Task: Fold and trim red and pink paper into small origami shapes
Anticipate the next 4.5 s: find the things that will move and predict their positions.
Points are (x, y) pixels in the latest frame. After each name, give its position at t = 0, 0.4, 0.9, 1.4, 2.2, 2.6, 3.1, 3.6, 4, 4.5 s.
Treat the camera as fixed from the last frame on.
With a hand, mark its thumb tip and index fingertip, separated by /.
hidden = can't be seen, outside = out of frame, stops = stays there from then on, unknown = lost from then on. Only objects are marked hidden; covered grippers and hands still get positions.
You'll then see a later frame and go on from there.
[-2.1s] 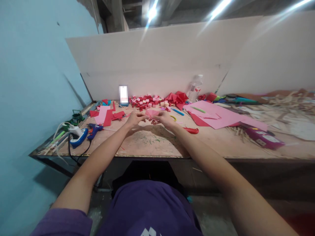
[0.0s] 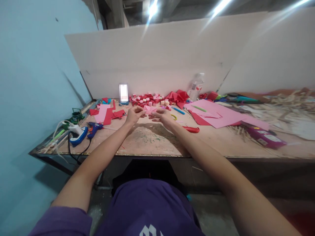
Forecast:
left hand: (148, 110)/(143, 111) (150, 112)/(147, 114) stops

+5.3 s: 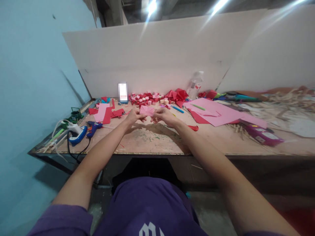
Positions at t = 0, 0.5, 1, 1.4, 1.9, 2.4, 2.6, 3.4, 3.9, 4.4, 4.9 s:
left hand: (148, 115)/(146, 117) (149, 113)/(147, 116) (149, 114)/(148, 116) (149, 113)/(147, 118) (149, 113)/(147, 117) (149, 113)/(147, 117) (150, 114)/(147, 117) (150, 113)/(146, 116) (145, 116)/(147, 109) (150, 118)/(148, 116) (148, 113)/(147, 111)
right hand: (150, 116)/(153, 119) (148, 116)/(150, 119) (148, 114)/(151, 118) (149, 113)/(151, 117) (148, 113)/(151, 117) (149, 113)/(150, 117) (148, 115)/(151, 119) (150, 111)/(151, 116) stops

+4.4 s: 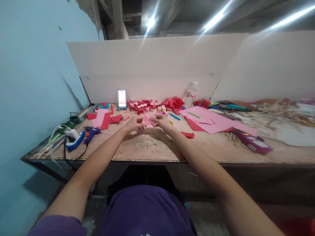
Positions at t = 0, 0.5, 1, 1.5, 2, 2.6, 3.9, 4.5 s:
left hand: (147, 124)/(146, 122) (146, 119)/(144, 118) (146, 117)/(144, 119) (145, 119)/(145, 118) stops
right hand: (149, 118)/(150, 119) (148, 120)/(149, 120) (147, 121)/(146, 119) (147, 121)/(146, 121) (146, 127)/(147, 128) (147, 121)/(147, 122) (147, 121)/(149, 123) (146, 121)/(148, 123)

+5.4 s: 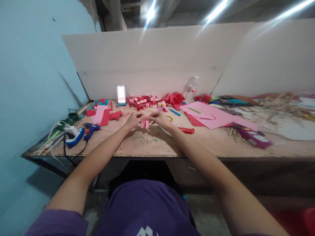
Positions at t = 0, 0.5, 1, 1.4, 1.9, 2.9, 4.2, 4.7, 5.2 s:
small folded pink paper: (145, 122) (145, 120) (144, 119) (143, 118) (143, 120) (146, 124) (144, 120) (145, 118) (149, 116)
left hand: (147, 116)/(146, 119) (146, 113)/(145, 116) (145, 112)/(144, 115) (143, 112)/(142, 115) (145, 113)/(143, 116) (148, 119)/(145, 121) (145, 113)/(144, 115) (147, 118)/(145, 113) (145, 110)/(143, 117)
right hand: (146, 118)/(147, 120) (144, 121)/(146, 123) (144, 124)/(147, 126) (144, 122)/(146, 126) (145, 120)/(149, 125) (146, 121)/(150, 125) unknown

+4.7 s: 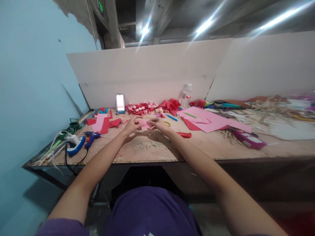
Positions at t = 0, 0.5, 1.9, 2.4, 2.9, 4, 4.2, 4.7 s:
left hand: (145, 124)/(143, 119) (143, 116)/(141, 123) (146, 124)/(144, 128) (144, 125)/(141, 128) (143, 125)/(143, 117) (145, 128)/(146, 122) (145, 128)/(146, 124) (145, 121)/(143, 124)

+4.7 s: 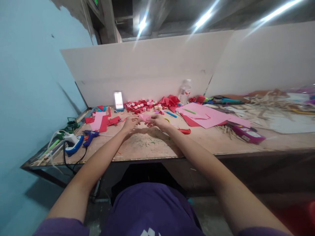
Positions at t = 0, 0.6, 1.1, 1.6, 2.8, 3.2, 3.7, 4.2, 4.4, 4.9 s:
left hand: (143, 118)/(142, 121) (140, 114)/(138, 117) (142, 116)/(139, 118) (141, 114)/(137, 116) (143, 115)/(140, 120) (144, 117)/(141, 120) (146, 121)/(145, 120) (144, 118)/(143, 119) stops
right hand: (144, 120)/(147, 122) (146, 120)/(144, 115) (145, 115)/(147, 118) (144, 114)/(148, 117) (143, 118)/(145, 120) (143, 118)/(145, 121) (143, 122)/(142, 123) (144, 120)/(144, 123) (144, 120)/(146, 123) (142, 121)/(148, 124)

